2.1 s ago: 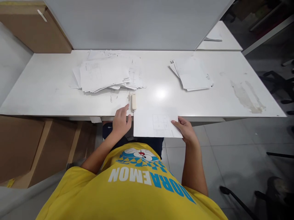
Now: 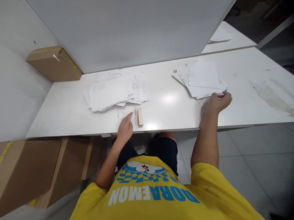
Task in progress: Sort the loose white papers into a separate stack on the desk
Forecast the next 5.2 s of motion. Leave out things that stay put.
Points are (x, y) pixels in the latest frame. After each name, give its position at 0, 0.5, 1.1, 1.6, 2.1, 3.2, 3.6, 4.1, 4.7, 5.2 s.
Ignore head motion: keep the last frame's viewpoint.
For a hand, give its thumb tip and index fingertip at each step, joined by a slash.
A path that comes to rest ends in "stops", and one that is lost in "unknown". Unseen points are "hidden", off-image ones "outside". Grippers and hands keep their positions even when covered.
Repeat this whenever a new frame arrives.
white paper sheets: (108, 94) (111, 98) (107, 101) (110, 101) (108, 103) (71, 118) (108, 137) (108, 136) (114, 137) (108, 138)
white paper sheets: hidden hidden hidden hidden hidden (110, 98) (106, 99) (105, 107) (114, 105) (109, 95)
left hand: (129, 122)/(132, 112) (114, 110)/(116, 102) (110, 107)/(113, 105) (117, 112)/(115, 111) (114, 113)/(117, 111) (79, 132)/(81, 126) (114, 147)/(117, 146) (119, 142)/(122, 137) (114, 143)/(117, 141) (111, 145)/(114, 141)
right hand: (215, 97)/(222, 92) (210, 97)/(210, 92) (209, 96)/(210, 95) (211, 98)/(209, 93) (210, 98)/(210, 94) (125, 107)/(123, 97) (126, 105)/(122, 97) (119, 122)/(113, 114) (128, 107)/(130, 99) (124, 87)/(126, 78)

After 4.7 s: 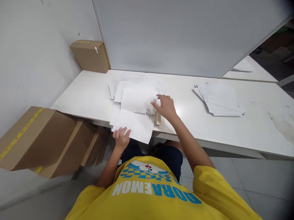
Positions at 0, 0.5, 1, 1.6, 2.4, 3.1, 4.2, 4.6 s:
white paper sheets: (134, 125) (129, 124) (130, 105) (218, 122) (211, 119) (203, 118) (176, 136) (177, 136)
white paper sheets: (139, 98) (134, 89) stops
left hand: (127, 133)/(130, 131) (125, 134)/(128, 131) (118, 115)/(116, 110) (185, 122)/(197, 120) (188, 112)/(181, 106) (178, 115)/(176, 112) (162, 116)/(163, 114) (161, 114)/(163, 116)
right hand: (151, 103)/(154, 97) (151, 85)/(154, 78) (149, 116)/(147, 106) (253, 132)/(212, 121) (217, 123)/(216, 121) (215, 124)/(212, 123) (192, 141)/(189, 139) (195, 141)/(192, 140)

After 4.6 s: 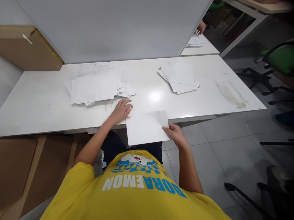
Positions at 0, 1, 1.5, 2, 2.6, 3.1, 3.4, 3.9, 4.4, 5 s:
white paper sheets: (147, 127) (181, 76) stops
white paper sheets: (94, 88) (94, 88) (89, 94) (121, 108) (169, 97) (170, 103) (172, 102) (165, 103) (166, 107) (151, 130)
left hand: (130, 109)/(133, 110) (117, 104)/(119, 97) (100, 102)/(105, 98) (132, 124)/(139, 119) (155, 110)/(145, 93) (154, 101)/(146, 92) (156, 100)/(148, 89) (147, 104)/(141, 97) (145, 107)/(142, 101) (132, 129)/(124, 123)
right hand: (163, 127)/(162, 125) (171, 100)/(178, 95) (170, 99)/(172, 96) unknown

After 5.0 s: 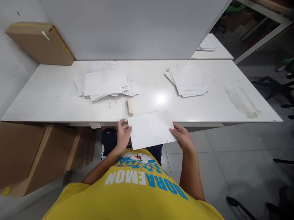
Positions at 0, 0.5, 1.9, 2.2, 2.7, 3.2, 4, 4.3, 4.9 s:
white paper sheets: (152, 129) (151, 123) (191, 83) (188, 81) stops
white paper sheets: (104, 83) (104, 83) (104, 83) (104, 83) (102, 86) (102, 90) (151, 109) (176, 109) (175, 112)
left hand: (133, 126)/(126, 120) (128, 118)/(127, 108) (126, 118)/(134, 109) (122, 114)/(127, 104) (109, 97)/(113, 96) (107, 99)/(112, 97) (149, 122)/(160, 118) (158, 121)/(155, 103) (154, 110)/(153, 105)
right hand: (170, 128)/(168, 124) (168, 123)/(167, 119) (197, 87)/(197, 85) (191, 94)/(207, 92) (188, 96)/(191, 92) (187, 96)/(189, 94) (161, 116)/(159, 110) (182, 118)/(184, 117) (184, 112)/(187, 109)

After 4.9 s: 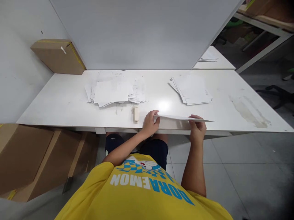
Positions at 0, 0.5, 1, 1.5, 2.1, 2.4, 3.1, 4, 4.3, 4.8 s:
white paper sheets: (181, 120) (181, 122) (181, 117) (179, 118) (155, 136) (156, 134) (156, 133) (191, 90) stops
white paper sheets: (112, 92) (112, 92) (112, 92) (112, 92) (112, 92) (112, 92) (112, 92) (112, 92) (112, 92) (111, 98)
left hand: (160, 117)/(159, 112) (160, 119)/(159, 114) (158, 118)/(156, 112) (156, 117)/(155, 112) (137, 131)/(129, 123) (131, 125)/(132, 119) (132, 124)/(141, 117) (134, 128)/(141, 117) (133, 128)/(137, 115) (114, 108)/(119, 101)
right hand: (191, 120)/(193, 117) (194, 122)/(196, 120) (191, 124)/(194, 123) (191, 122)/(193, 122) (170, 136)/(170, 131) (172, 133)/(172, 129) (172, 134)/(172, 129) (193, 95)/(204, 91) (191, 100)/(204, 94) (188, 104)/(192, 98)

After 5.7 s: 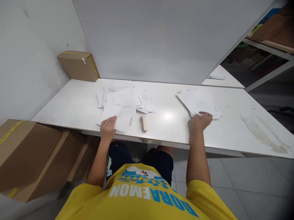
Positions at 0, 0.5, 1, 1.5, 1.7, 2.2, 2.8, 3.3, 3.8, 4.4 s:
white paper sheets: (117, 119) (118, 132) (117, 130) (117, 129) (120, 132) (148, 137) (198, 125) (165, 146) (168, 146) (167, 143)
left hand: (112, 124)/(117, 116) (117, 143)/(120, 135) (121, 141)/(123, 129) (122, 145)/(126, 132) (110, 139)/(105, 129) (129, 135)/(127, 132) (173, 125)/(169, 121) (142, 141)/(140, 132) (142, 138)/(143, 132) (144, 134)/(152, 126)
right hand: (199, 116)/(199, 112) (136, 132)/(132, 132) (132, 139)/(133, 142) (129, 137)/(131, 138) (133, 140)/(133, 140) (168, 141)/(166, 139) (203, 134)/(205, 131) (179, 150)/(177, 143) (184, 148)/(183, 141) (183, 145)/(182, 138)

